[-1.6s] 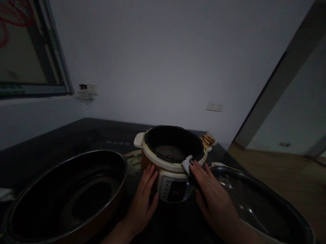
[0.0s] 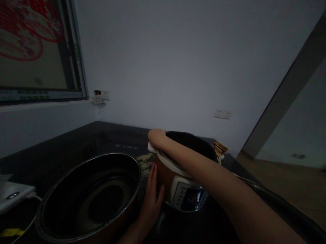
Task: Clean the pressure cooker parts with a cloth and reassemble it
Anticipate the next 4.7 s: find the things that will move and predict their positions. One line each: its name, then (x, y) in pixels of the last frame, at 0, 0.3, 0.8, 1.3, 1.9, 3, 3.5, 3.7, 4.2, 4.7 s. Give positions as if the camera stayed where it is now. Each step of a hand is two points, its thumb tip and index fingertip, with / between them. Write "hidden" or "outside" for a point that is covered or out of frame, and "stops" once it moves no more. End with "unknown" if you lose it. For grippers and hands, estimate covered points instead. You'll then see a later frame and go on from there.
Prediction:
black and white cleaning cloth: hidden hidden (173, 129) (181, 130) (185, 130) (203, 137) (208, 142) (214, 145) (217, 148) (208, 177)

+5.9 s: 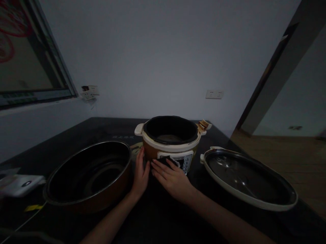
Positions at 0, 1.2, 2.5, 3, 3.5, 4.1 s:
black and white cleaning cloth: (165, 161) (164, 173) (177, 175) (162, 164) (168, 162) (193, 149)
left hand: (148, 161)/(144, 149) (141, 158)/(142, 148) stops
right hand: (159, 178)/(152, 170) (167, 189)/(160, 184) (179, 190)/(170, 187) (167, 176)/(155, 166) (171, 172)/(163, 161) (175, 164)/(190, 149)

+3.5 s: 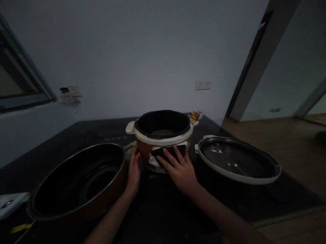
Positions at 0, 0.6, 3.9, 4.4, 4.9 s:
black and white cleaning cloth: (164, 156) (186, 140) (171, 178) (171, 180) (190, 131)
right hand: (168, 165)/(159, 156) (171, 156)/(184, 140) (176, 171)/(173, 161) (174, 171)/(170, 166) (189, 135)/(192, 125)

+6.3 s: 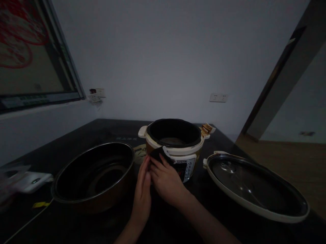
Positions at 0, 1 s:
black and white cleaning cloth: (159, 154) (151, 145)
left hand: (149, 172)/(150, 159) (146, 141)/(145, 135)
right hand: (150, 178)/(145, 172) (159, 139)/(162, 146)

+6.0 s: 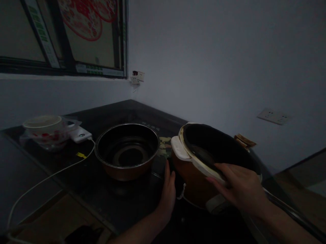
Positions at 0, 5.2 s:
black and white cleaning cloth: (176, 180) (171, 153)
left hand: (173, 171)/(168, 161) (168, 148)/(174, 148)
right hand: (210, 176)/(212, 168) (229, 190)/(227, 186)

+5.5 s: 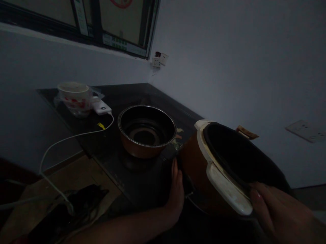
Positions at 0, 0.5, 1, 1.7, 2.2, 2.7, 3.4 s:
black and white cleaning cloth: (183, 178) (191, 134) (179, 161) (194, 125) (179, 147) (189, 158) (179, 157)
orange and white pressure cooker body: (229, 173) (229, 173) (231, 173) (232, 168) (231, 169) (229, 164) (222, 162)
left hand: (179, 171)/(175, 160) (188, 133)/(196, 130) (178, 161)/(177, 152) (190, 128)/(195, 121) (179, 148)/(180, 142) (192, 156)/(191, 139) (175, 153)/(175, 146)
right hand: (249, 193)/(245, 189) (250, 191)/(245, 188) (252, 189)/(247, 193) (231, 165)/(230, 175) (230, 164)/(230, 175) (216, 150)/(215, 158) (253, 174)/(234, 168)

